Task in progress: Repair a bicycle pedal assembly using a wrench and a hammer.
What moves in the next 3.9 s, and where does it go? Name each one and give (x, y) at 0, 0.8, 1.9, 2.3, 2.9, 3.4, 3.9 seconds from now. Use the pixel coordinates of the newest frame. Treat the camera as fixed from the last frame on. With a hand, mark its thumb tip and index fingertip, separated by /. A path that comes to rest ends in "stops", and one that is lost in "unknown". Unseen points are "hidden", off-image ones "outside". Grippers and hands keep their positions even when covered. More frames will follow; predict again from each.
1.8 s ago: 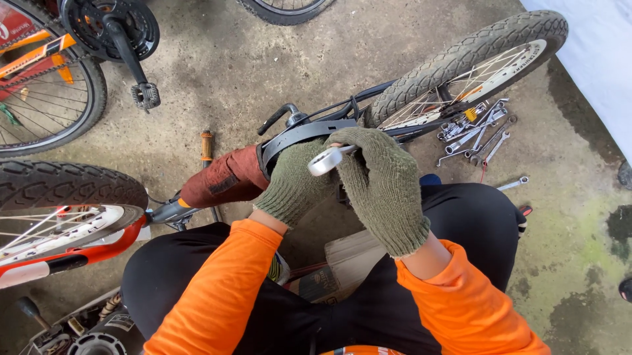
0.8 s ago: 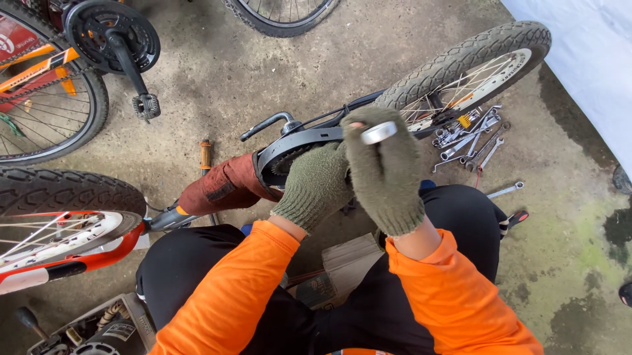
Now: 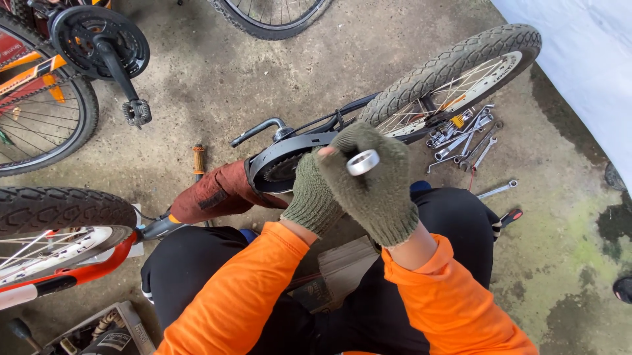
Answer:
long silver combination wrench: (360, 164) (404, 124) (407, 140) (358, 133) (316, 168) (336, 168) (273, 169)
silver bicycle pedal: hidden (369, 184) (380, 185) (365, 183) (343, 190) (350, 186) (343, 205)
left hand: (356, 171)/(351, 159) (352, 179)/(362, 143) (392, 139)/(393, 157) (366, 126)/(382, 151) (210, 167)/(299, 187) (283, 137)/(301, 192) (181, 136)/(245, 169)
right hand: (316, 146)/(339, 156) (383, 94)/(381, 123) (443, 120)/(411, 119) (358, 138)/(343, 149) (359, 140)/(327, 143) (356, 144)/(326, 145) (327, 162)/(334, 130)

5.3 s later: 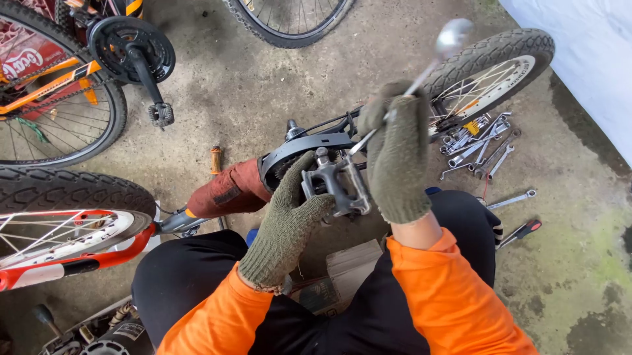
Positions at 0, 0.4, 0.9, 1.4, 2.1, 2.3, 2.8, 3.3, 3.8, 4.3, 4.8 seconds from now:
long silver combination wrench: (405, 96) (397, 100) (380, 122) (372, 141) (366, 132) (359, 129) (354, 141) (367, 150) (360, 138) stops
ball-peen hammer: (419, 165) (419, 165) (419, 165) (419, 165) (419, 165) (419, 165) (404, 177) (407, 173) (404, 173) (450, 193) (570, 207)
silver bicycle pedal: (337, 189) (337, 192) (331, 190) (321, 195) (313, 195) (312, 191) (312, 199) (319, 200) (314, 191) (303, 192) (309, 192)
left hand: (328, 202)/(315, 153) (322, 204)/(315, 157) (323, 197)/(312, 152) (303, 192)/(305, 147) (296, 153)/(310, 154) (294, 151)/(304, 150) (294, 160)/(302, 161) (307, 166)/(313, 166) (306, 153)/(312, 157) (299, 156)/(297, 153) (295, 156)/(302, 159)
right hand: (401, 99)/(387, 97) (396, 96)/(393, 100) (389, 122)/(375, 126) (376, 135)/(361, 140) (378, 156)/(368, 150) (432, 141)/(422, 142) (401, 203)/(410, 191) (399, 201)/(406, 191) (400, 196)/(407, 202) (437, 218)/(437, 225) (476, 219)/(486, 198)

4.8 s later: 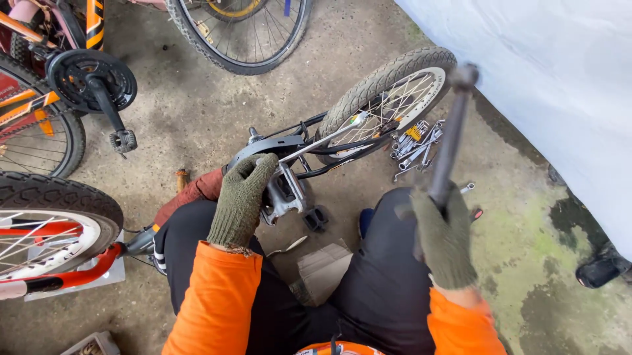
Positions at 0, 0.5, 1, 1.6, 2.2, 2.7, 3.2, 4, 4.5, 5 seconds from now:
ball-peen hammer: (447, 148) (380, 88) (382, 92) (391, 135) (375, 169) (409, 155) (398, 152) (348, 179) (362, 178) (430, 162)
silver bicycle pedal: (283, 193) (294, 191) (298, 183) (294, 187) (299, 185) (286, 187) (273, 194) (283, 199) stops
left hand: (269, 163)/(276, 167) (293, 176)/(283, 154) (283, 158)/(287, 148) (275, 160)/(286, 158) (282, 159)/(289, 156) (265, 161)/(275, 153) (253, 168)/(267, 161) (268, 170)/(274, 167) stops
right hand: (416, 191)/(424, 177) (358, 131)/(365, 112) (355, 131)/(367, 126) (377, 179)/(382, 154) (385, 223)/(384, 195) (390, 210)/(391, 205) (389, 213)/(393, 185) (358, 227)/(360, 198) (369, 227)/(376, 204) (393, 224)/(398, 196)

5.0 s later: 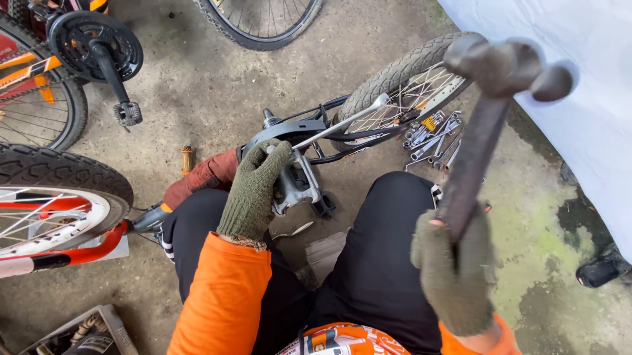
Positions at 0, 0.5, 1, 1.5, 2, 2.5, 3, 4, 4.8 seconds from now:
long silver combination wrench: (330, 128) (332, 130) (338, 145) (337, 132) (330, 133) (329, 129) (335, 135) (338, 125) (345, 126)
ball-peen hammer: (474, 158) (467, 154) (400, 172) (376, 191) (408, 169) (400, 171) (429, 98) (408, 117) (475, 140)
silver bicycle pedal: (295, 184) (295, 183) (300, 188) (306, 184) (293, 185) (291, 180) (298, 184) (292, 190) (312, 193)
left hand: (281, 149)/(288, 149) (282, 151)/(289, 151) (289, 156)/(294, 155) (289, 149)/(295, 153) (281, 161)/(285, 143) (271, 148)/(278, 140) (290, 155)/(288, 144) (319, 139)/(326, 127) (329, 142)/(335, 112)
right hand: (425, 222)/(432, 192) (435, 224)/(439, 196) (397, 229)/(399, 215) (373, 238)/(386, 214) (384, 216)/(396, 196) (379, 215)/(385, 203) (378, 129)/(400, 105) (373, 147)/(383, 146) (446, 201)/(464, 155)

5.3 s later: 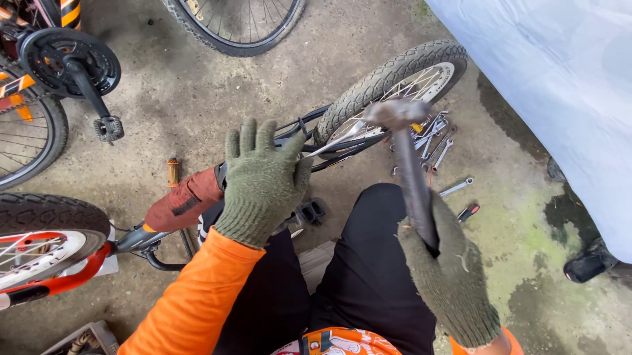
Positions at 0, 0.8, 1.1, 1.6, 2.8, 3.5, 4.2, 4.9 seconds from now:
long silver combination wrench: (319, 151) (319, 150) (323, 150) (331, 152) (303, 144) (322, 159) (312, 152) (305, 150)
ball-peen hammer: (413, 177) (398, 173) (402, 174) (391, 180) (387, 190) (355, 195) (384, 187) (405, 175)
silver bicycle pedal: (288, 222) (278, 222) (284, 221) (292, 218) hidden (292, 224) (286, 217) (269, 221)
left hand: (308, 162)/(296, 136) (311, 159)/(292, 130) (316, 163)/(307, 143) (315, 164)/(310, 163) (286, 163)/(287, 142) (310, 175)/(310, 157) (306, 161)/(303, 138) (285, 170)/(272, 134)
right hand: (404, 237)/(427, 193) (390, 227)/(409, 178) (399, 231)/(420, 184) (394, 237)/(409, 192) (383, 240)/(398, 199) (365, 241)/(378, 196) (387, 241)/(408, 195) (398, 236)/(426, 186)

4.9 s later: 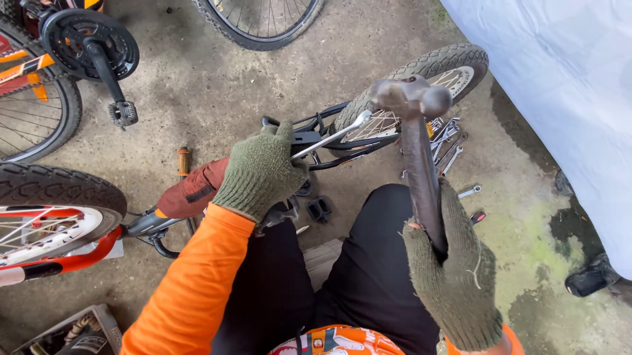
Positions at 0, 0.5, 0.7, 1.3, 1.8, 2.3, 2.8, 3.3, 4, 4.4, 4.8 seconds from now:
long silver combination wrench: (318, 144) (297, 152) (272, 157) (272, 166) (303, 153) (326, 143) (334, 151) (333, 142) (340, 152) (340, 149) (338, 146)
ball-peen hammer: (421, 173) (390, 190) (385, 194) (374, 197) (369, 198) (409, 195) (410, 187) (437, 177) (400, 186) (498, 163) (440, 184)
silver bicycle pedal: (279, 213) (276, 222) (266, 224) (257, 208) (274, 202) (303, 201) (297, 208) (292, 200) (309, 205) (299, 201) (302, 198)
left hand: (298, 164)/(286, 126) (290, 163)/(276, 159) (269, 170)/(258, 166) (270, 212)/(249, 185) (287, 202)/(273, 159) (296, 166)/(292, 155) (305, 161)/(287, 173) (305, 156)/(291, 167) (316, 158)/(298, 172) (309, 157)/(294, 170) (312, 152)/(305, 152)
right hand: (410, 232)/(441, 184) (374, 227)/(392, 205) (369, 227)/(384, 212) (360, 229)/(378, 211) (358, 229)/(375, 209) (388, 231)/(391, 224) (406, 233)/(421, 194) (420, 232)/(441, 184) (406, 232)/(418, 193) (462, 221)/(477, 194) (433, 228)/(445, 193)

